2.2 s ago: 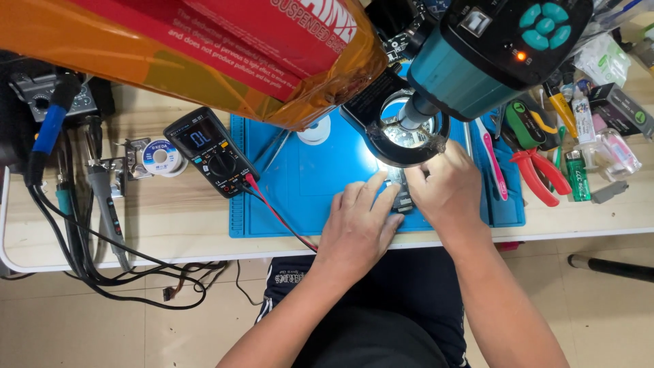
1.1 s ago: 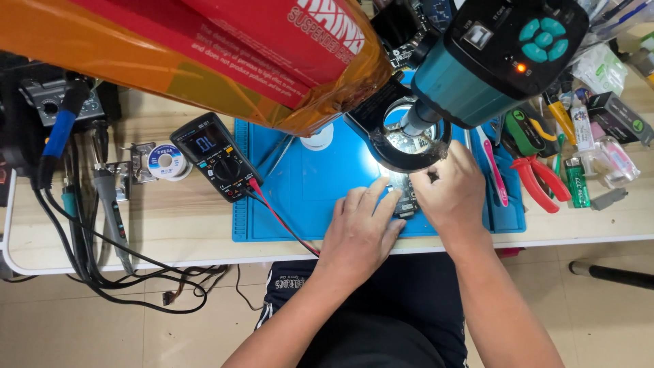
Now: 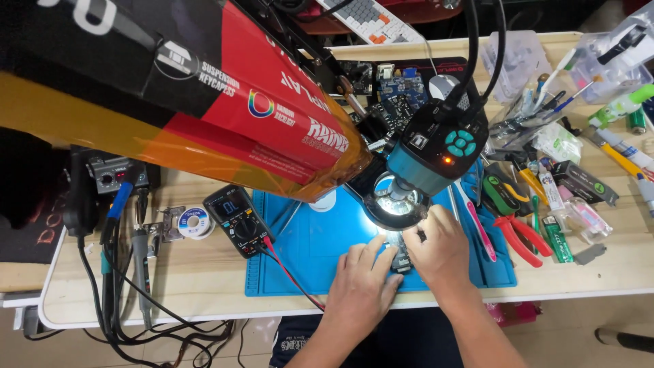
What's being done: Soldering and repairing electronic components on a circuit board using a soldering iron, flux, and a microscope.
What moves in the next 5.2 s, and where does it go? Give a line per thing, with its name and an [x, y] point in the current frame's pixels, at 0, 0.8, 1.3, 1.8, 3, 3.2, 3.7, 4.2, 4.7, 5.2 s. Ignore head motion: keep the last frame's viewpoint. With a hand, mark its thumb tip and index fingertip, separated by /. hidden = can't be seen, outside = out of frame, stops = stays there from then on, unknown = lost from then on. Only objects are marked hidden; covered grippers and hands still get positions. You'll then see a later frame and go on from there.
right hand: [418, 228]/[427, 240] [411, 233]/[419, 246] [415, 232]/[425, 242] [420, 230]/[431, 241] [416, 230]/[426, 241] [417, 228]/[423, 233] [408, 222]/[407, 216] [418, 230]/[425, 234] [422, 231]/[434, 240] [419, 230]/[430, 240]

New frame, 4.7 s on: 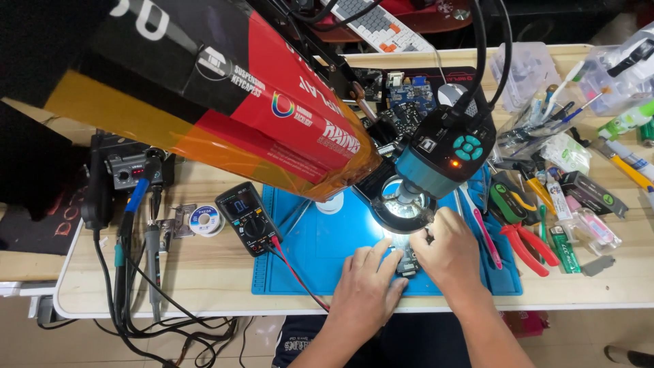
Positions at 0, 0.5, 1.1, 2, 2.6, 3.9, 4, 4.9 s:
pink and white toothbrush: [482, 229] [482, 229] [482, 229] [482, 229] [477, 216] [417, 227] [413, 228] [424, 235]
right hand: [428, 235]/[439, 244] [424, 234]/[435, 244] [427, 234]/[436, 243] [492, 222]/[493, 212] [500, 244]/[498, 223] [447, 251]/[431, 237] [444, 252]/[426, 236] [446, 258]/[426, 237]

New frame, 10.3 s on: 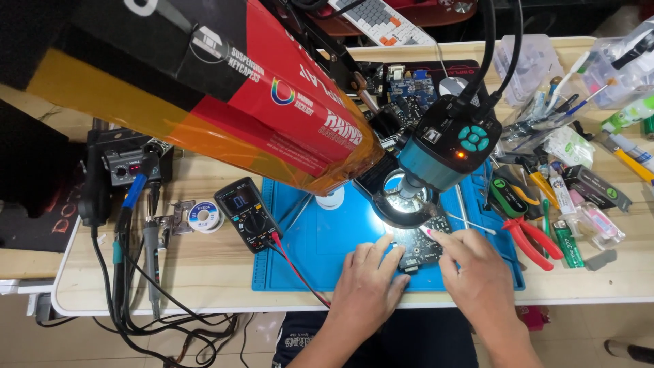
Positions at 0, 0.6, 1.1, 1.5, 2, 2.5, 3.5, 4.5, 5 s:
pink and white toothbrush: [428, 231] [421, 235] [429, 232] [428, 231] [421, 235] [468, 216] stops
right hand: [450, 252]/[432, 231] [445, 253]/[426, 232] [450, 252]/[433, 231] [452, 252]/[433, 231] [448, 253]/[428, 233] [486, 230]/[474, 216] [481, 234]/[472, 218] [474, 236]/[470, 229] [473, 233]/[469, 226]

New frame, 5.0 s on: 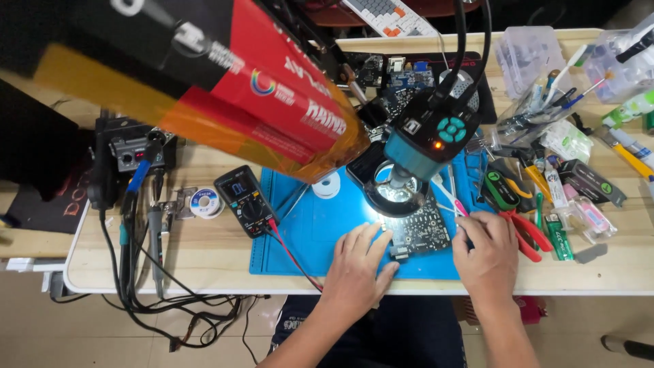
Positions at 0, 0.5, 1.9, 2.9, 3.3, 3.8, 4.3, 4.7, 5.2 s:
left hand: [395, 263]/[390, 233] [395, 261]/[390, 230] [396, 262]/[390, 229] [396, 262]/[390, 230] [397, 262]/[390, 230] [397, 263]/[391, 231] [398, 266]/[395, 237] [364, 286]/[367, 269] [333, 286]/[335, 273]
right hand: [464, 225]/[460, 218] [464, 224]/[457, 214] [465, 229]/[447, 224] [464, 228]/[449, 223] [463, 227]/[449, 221] [467, 224]/[463, 211] [464, 227]/[463, 214] [468, 225]/[464, 219] [530, 210]/[538, 191]

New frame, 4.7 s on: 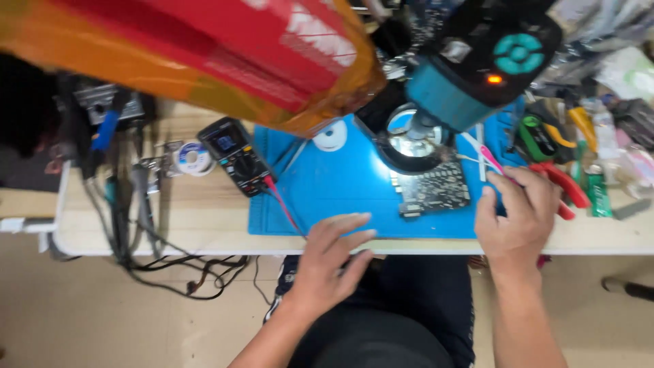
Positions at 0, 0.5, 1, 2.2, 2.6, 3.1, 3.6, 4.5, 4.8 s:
flux syringe: [605, 133] [605, 133] [611, 137] [435, 227] [428, 217] [430, 213] [430, 212] [466, 207] [458, 195]
left hand: [372, 251]/[375, 233] [337, 250]/[340, 236] [350, 245]/[353, 230] [433, 251]/[435, 205] [426, 234]/[423, 190] [428, 232]/[423, 186] [427, 233]/[424, 184] [414, 227]/[406, 187] [414, 226]/[409, 188]
right hand: [495, 181]/[491, 175] [571, 162]/[585, 139] [612, 164]/[623, 144] [448, 260]/[438, 239] [444, 250]/[435, 220] [447, 240]/[436, 214] [447, 237]/[436, 212] [505, 236]/[488, 223] [510, 216]/[480, 193]

